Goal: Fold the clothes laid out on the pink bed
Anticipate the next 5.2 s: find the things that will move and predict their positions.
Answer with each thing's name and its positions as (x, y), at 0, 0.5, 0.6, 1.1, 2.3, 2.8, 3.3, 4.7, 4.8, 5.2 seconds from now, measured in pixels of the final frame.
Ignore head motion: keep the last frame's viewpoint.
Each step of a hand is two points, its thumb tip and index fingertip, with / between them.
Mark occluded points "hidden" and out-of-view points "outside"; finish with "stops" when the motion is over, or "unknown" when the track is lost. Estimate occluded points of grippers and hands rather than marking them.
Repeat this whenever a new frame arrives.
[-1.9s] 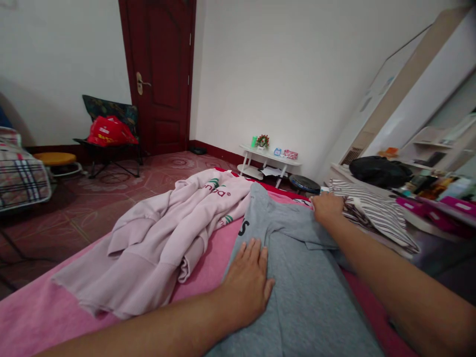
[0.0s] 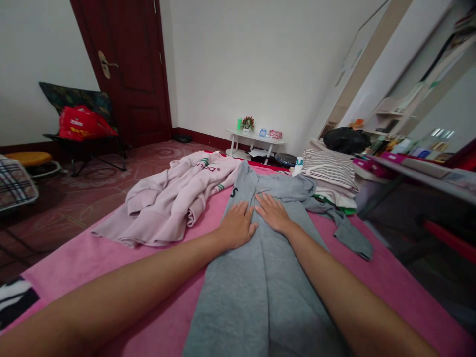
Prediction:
gray long-sleeve shirt: (266, 246) (269, 249) (267, 248) (259, 231) (266, 228) (266, 227) (268, 220) (265, 233) (264, 233) (265, 239)
left hand: (257, 226)/(254, 208) (269, 328)/(275, 288) (271, 310)/(275, 296) (240, 194)/(245, 189) (252, 198)/(257, 196) (254, 199)/(259, 195) (244, 181)/(242, 178) (250, 198)/(251, 192) (251, 198)/(251, 192) unknown
right hand: (255, 207)/(256, 196) (262, 219)/(258, 208) (262, 218)/(255, 208) (258, 198)/(252, 195) (310, 192)/(314, 188) (304, 174)/(302, 180) (231, 277)/(223, 254) (257, 204)/(256, 207) (277, 197)/(275, 198) (340, 218)/(348, 219)

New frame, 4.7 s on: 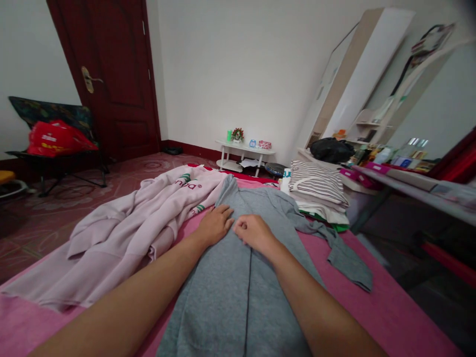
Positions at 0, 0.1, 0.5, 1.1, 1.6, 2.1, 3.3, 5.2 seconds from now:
gray long-sleeve shirt: (249, 263) (249, 262) (253, 266) (255, 270) (246, 268) (247, 281) (234, 279) (229, 289)
right hand: (239, 227)/(238, 232) (262, 217)/(260, 219) (333, 238)/(341, 237) (290, 220)/(276, 200) (267, 237)/(269, 222) (277, 269)/(278, 243) outside unknown

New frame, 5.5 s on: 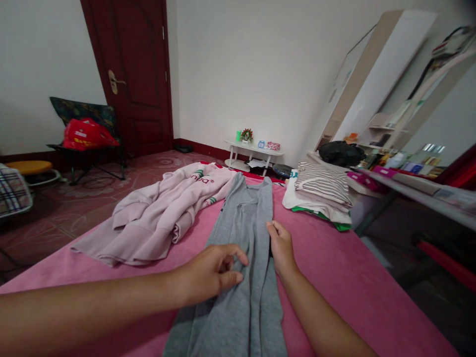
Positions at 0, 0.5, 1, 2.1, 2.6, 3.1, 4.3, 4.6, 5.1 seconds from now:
gray long-sleeve shirt: (244, 256) (246, 256) (246, 253) (247, 235) (243, 238) (241, 247) (237, 263) stops
left hand: (250, 278)/(248, 263) (250, 317)/(258, 293) (247, 326)/(249, 333) (235, 198)/(237, 196) (236, 198)/(240, 196) (236, 205)/(238, 200) (239, 221)/(241, 225) (237, 230)/(242, 223) (244, 241)/(251, 227)
right hand: (268, 223)/(269, 232) (285, 223)/(282, 226) (276, 223)/(281, 216) (272, 173)/(274, 176) (260, 192)/(261, 184) (260, 203)/(262, 191) (269, 229)/(263, 227) (270, 227)/(264, 226) (267, 232)/(259, 227)

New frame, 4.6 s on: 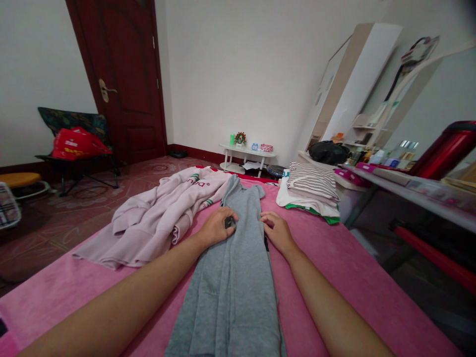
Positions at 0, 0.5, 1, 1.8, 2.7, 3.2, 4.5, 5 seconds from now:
left hand: (234, 228)/(238, 221) (241, 238)/(247, 225) (235, 223)/(243, 222) (240, 238)/(246, 230) (234, 235)/(246, 232) (235, 235)/(246, 232) (231, 230)/(245, 232) (231, 229)/(245, 232)
right hand: (264, 224)/(259, 223) (262, 228)/(254, 225) (261, 228)/(251, 224) stops

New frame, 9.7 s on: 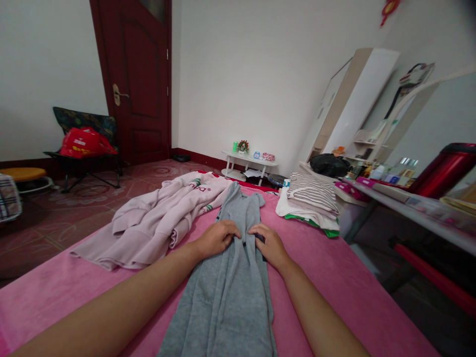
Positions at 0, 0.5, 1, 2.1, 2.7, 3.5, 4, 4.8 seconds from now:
gray long-sleeve shirt: (232, 266) (232, 267) (231, 271) (228, 276) (230, 269) (241, 245) stops
left hand: (230, 237)/(242, 240) (229, 237)/(242, 240) (229, 235)/(239, 237) (231, 300)/(238, 300) (184, 292)/(218, 296) (240, 223)/(241, 212) (245, 227)/(254, 227) (228, 217)/(230, 215)
right hand: (257, 239)/(247, 235) (257, 239)/(247, 235) (256, 240)/(246, 232) (261, 305)/(245, 305) (272, 327)/(242, 314) (266, 203)/(267, 205) (272, 193)/(274, 192) (253, 198)/(255, 194)

